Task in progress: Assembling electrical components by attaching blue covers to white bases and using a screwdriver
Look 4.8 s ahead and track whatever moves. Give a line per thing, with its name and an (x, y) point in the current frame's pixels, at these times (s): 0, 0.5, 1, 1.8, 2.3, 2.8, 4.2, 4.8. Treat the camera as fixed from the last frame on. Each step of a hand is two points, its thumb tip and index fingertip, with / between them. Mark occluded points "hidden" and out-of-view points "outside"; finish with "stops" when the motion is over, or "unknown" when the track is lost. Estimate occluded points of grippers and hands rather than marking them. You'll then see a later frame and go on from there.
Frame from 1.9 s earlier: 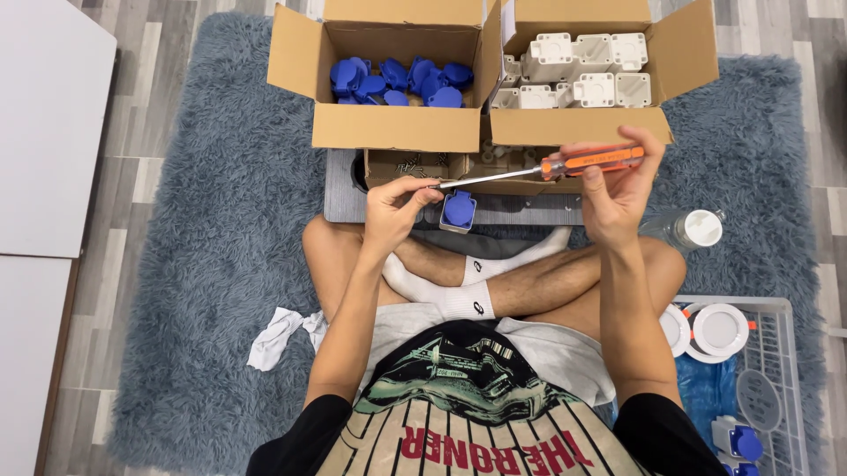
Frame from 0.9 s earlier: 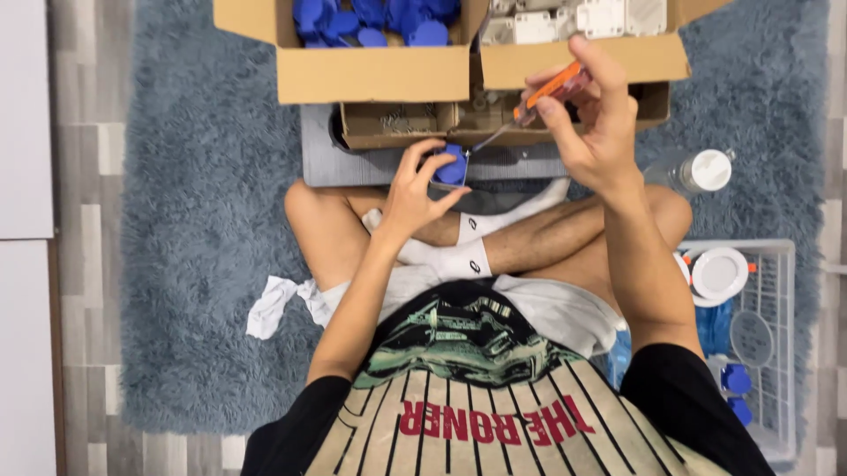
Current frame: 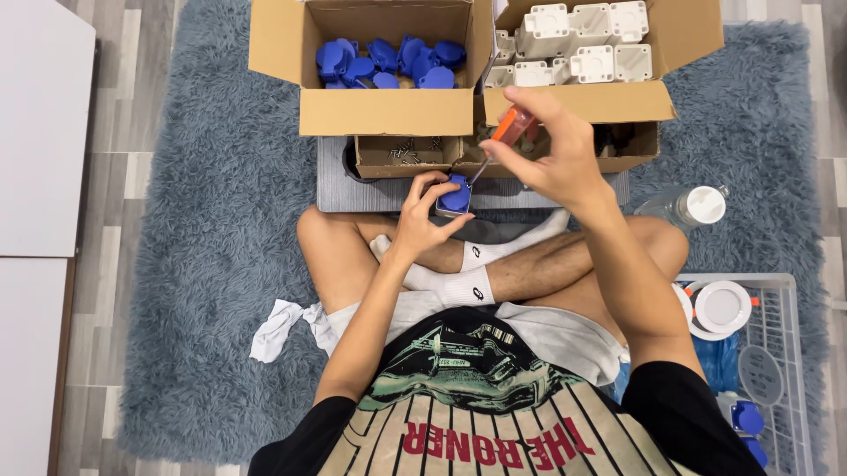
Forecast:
orange-handled screwdriver: (500, 139) (491, 148) (492, 146) (484, 151) (493, 146) (488, 150) stops
right hand: (488, 143)/(509, 89) (492, 153)/(486, 99) (479, 154)/(476, 100) (482, 161)/(467, 103) (466, 145)/(476, 97) (480, 160)/(472, 108) (492, 162)/(474, 108) (495, 162)/(472, 98)

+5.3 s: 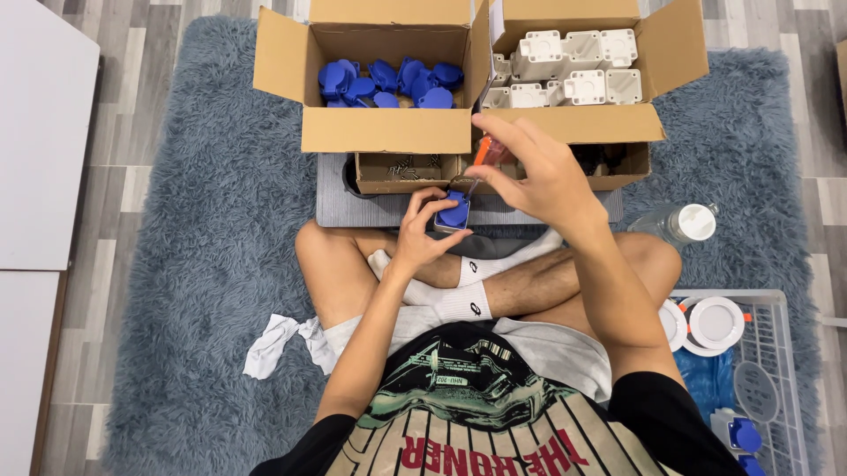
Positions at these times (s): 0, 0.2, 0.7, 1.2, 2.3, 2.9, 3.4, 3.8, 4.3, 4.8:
orange-handled screwdriver: (483, 160) (485, 159) (506, 155) (469, 165) (518, 166) (521, 169) (524, 171) (523, 175) (535, 176) (550, 168)
small metal screw: hidden hidden hidden hidden (420, 175) (418, 177) (419, 180) (416, 187) (435, 202) (466, 202)
left hand: (470, 231)/(456, 202) (471, 231)/(456, 203) (465, 232)/(457, 204) (467, 231)/(448, 206) (421, 181)/(422, 167) (420, 179)/(422, 172) (422, 182)/(418, 177) (424, 187)/(414, 183) (440, 205)/(431, 203) (464, 227)/(448, 201)
right hand: (470, 163)/(470, 116) (465, 158)/(475, 113) (521, 149)/(557, 113) (475, 167)/(493, 143) (544, 163)/(583, 138) (550, 163)/(589, 140) (553, 167)/(593, 144) (552, 173)/(590, 148) (561, 171)/(612, 129) (572, 158)/(625, 112)

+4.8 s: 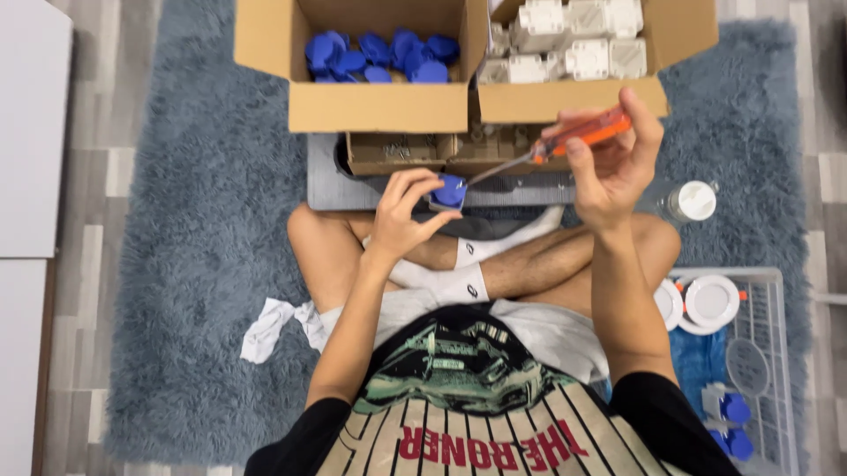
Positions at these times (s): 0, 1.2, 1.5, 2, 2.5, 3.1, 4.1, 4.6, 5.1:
orange-handled screwdriver: (549, 151) (490, 135) (491, 139) (491, 140) (488, 143) (483, 141) (477, 142) (478, 144) (484, 145)
right hand: (572, 140)/(630, 91) (481, 139)/(502, 88) (463, 141)/(489, 82) (476, 149)/(488, 92) (491, 157)/(483, 92) (487, 152)/(471, 91) (470, 157)/(469, 99) (483, 158)/(464, 94) (451, 134)/(477, 86)

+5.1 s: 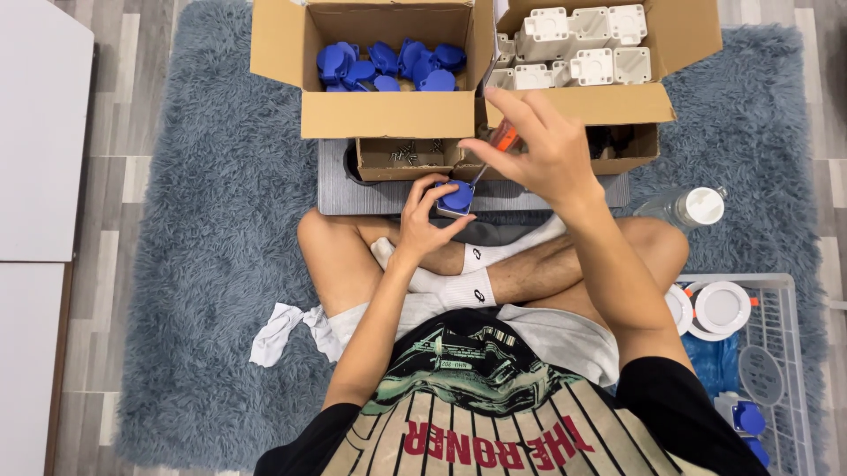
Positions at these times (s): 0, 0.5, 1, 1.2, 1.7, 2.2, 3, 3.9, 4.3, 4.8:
right hand: (465, 135)/(491, 88) (486, 156)/(477, 102) (491, 157)/(477, 94) (496, 158)/(482, 100) (482, 161)/(478, 100) (480, 151)/(484, 104) (472, 148)/(488, 95) (493, 153)/(491, 95) (479, 153)/(489, 104) (502, 160)/(488, 113)

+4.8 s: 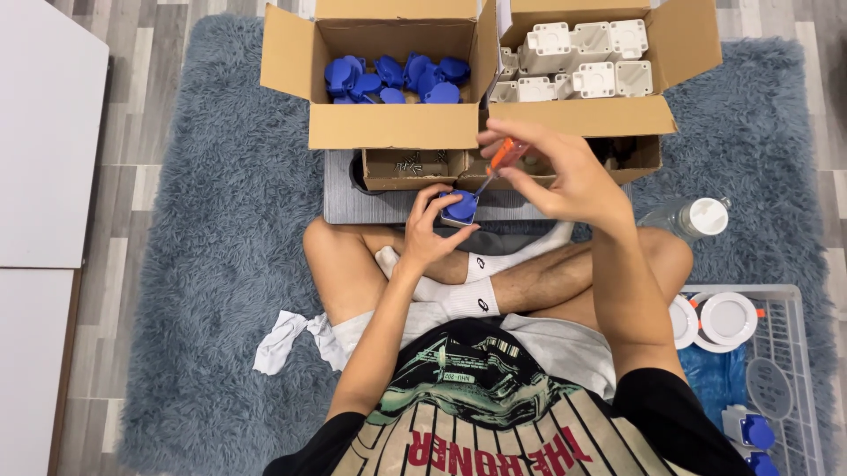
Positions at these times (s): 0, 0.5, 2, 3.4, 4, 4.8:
right hand: (503, 169)/(488, 123) (477, 161)/(490, 117) (485, 156)/(498, 120) (497, 171)/(492, 121) (509, 182)/(493, 137) (505, 177)/(533, 154)

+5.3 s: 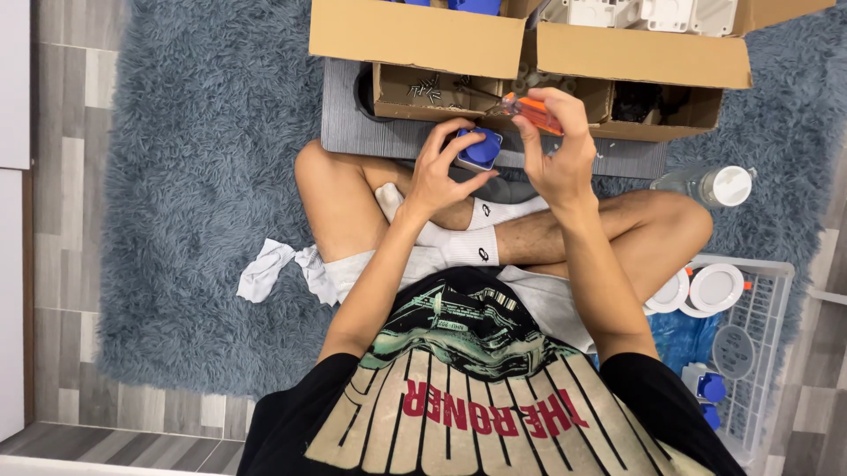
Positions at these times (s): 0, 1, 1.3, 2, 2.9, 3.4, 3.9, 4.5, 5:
orange-handled screwdriver: (513, 106) (580, 161) (578, 177) (572, 190) (563, 193) (534, 195) (495, 198) (423, 152) (461, 147)
small metal screw: hidden (456, 115) (455, 145) (447, 167) (445, 174) hidden hidden hidden hidden
left hand: (493, 173)/(483, 136) (447, 139)/(437, 108) (457, 152)/(458, 130) (442, 170)/(437, 164) (441, 175)/(432, 170) (503, 222)/(508, 192) (488, 212)/(505, 182) (432, 157)/(366, 119) (471, 155)/(440, 120)
right hand: (517, 117)/(549, 99) (614, 179)/(668, 171) (616, 190)/(667, 185) (617, 200)/(660, 190) (607, 203)/(652, 193) (538, 197)/(586, 166) (486, 209)/(508, 168) (481, 175)/(500, 150) (484, 172)/(498, 154)

